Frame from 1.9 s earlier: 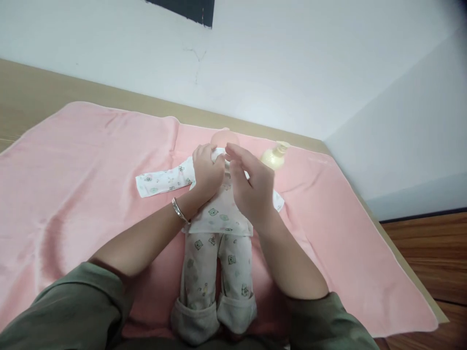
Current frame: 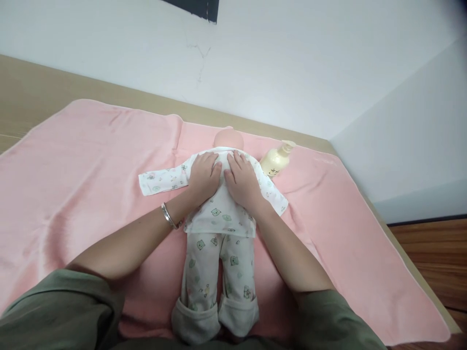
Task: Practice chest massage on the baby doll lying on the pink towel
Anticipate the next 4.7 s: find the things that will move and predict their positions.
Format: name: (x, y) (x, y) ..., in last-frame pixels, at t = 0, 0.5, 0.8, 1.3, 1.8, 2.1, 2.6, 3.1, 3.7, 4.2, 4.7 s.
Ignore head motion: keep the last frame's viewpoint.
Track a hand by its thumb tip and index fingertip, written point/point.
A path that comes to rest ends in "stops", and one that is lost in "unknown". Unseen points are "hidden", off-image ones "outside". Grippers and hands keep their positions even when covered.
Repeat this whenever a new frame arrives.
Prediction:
left hand: (218, 162)/(220, 158) (222, 166)/(222, 159) (226, 170)/(227, 161) (228, 175)/(226, 160) (225, 172)/(224, 159) (221, 170)/(227, 163) (225, 181)/(227, 170) (220, 168)/(224, 162) (222, 169)/(220, 158) (224, 173)/(218, 183) (228, 173)/(227, 173)
right hand: (229, 170)/(227, 156) (232, 168)/(225, 158) (234, 169)/(231, 157) (233, 167)/(226, 158) (232, 170)/(227, 160) (227, 174)/(228, 159) (233, 166)/(238, 155) (231, 175)/(230, 163) (233, 166)/(235, 155) (232, 173)/(231, 176) (238, 164)/(232, 168)

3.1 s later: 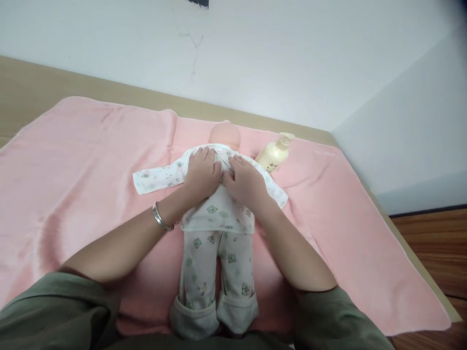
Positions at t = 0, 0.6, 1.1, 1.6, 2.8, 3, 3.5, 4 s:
left hand: (216, 163)/(220, 157) (217, 165)/(216, 153) (219, 169)/(215, 179) (224, 169)/(224, 169) (219, 160)/(219, 161) (222, 165)/(222, 163) (219, 159)/(218, 157) (220, 161)/(219, 152)
right hand: (227, 171)/(226, 159) (230, 162)/(231, 150) (228, 168)/(227, 172) (234, 159)/(228, 164) (226, 167)/(224, 162) (229, 162)/(230, 152) (228, 167)/(225, 165) (229, 160)/(230, 154)

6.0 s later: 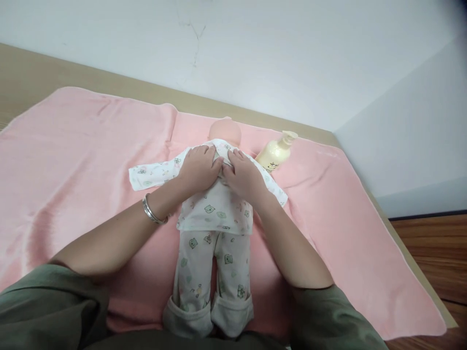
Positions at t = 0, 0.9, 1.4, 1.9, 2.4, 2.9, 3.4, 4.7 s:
right hand: (226, 163)/(225, 154) (227, 161)/(230, 152) (228, 161)/(228, 151) (227, 170)/(223, 173) (227, 166)/(229, 151) (228, 160)/(232, 146) (228, 160)/(233, 147) (232, 160)/(229, 161)

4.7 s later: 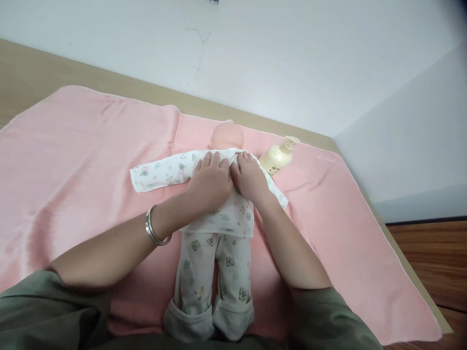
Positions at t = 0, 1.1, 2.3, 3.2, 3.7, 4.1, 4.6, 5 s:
left hand: (226, 173)/(226, 168) (220, 163)/(217, 158) (217, 162)/(220, 152) (215, 161)/(219, 155) (215, 161)/(219, 155) (217, 160)/(219, 155) (217, 157)/(221, 153) (253, 139)/(260, 134)
right hand: (235, 163)/(232, 164) (233, 168)/(233, 180) (235, 167)/(230, 146) (225, 176)/(217, 160) (224, 174)/(215, 160) (223, 171)/(218, 154) (224, 173)/(218, 158) (280, 150)/(264, 139)

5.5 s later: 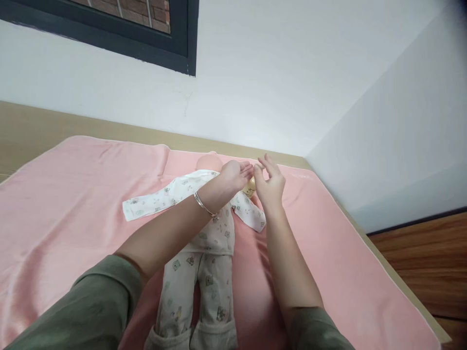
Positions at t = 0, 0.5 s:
left hand: (247, 168)/(252, 159) (230, 169)/(240, 169)

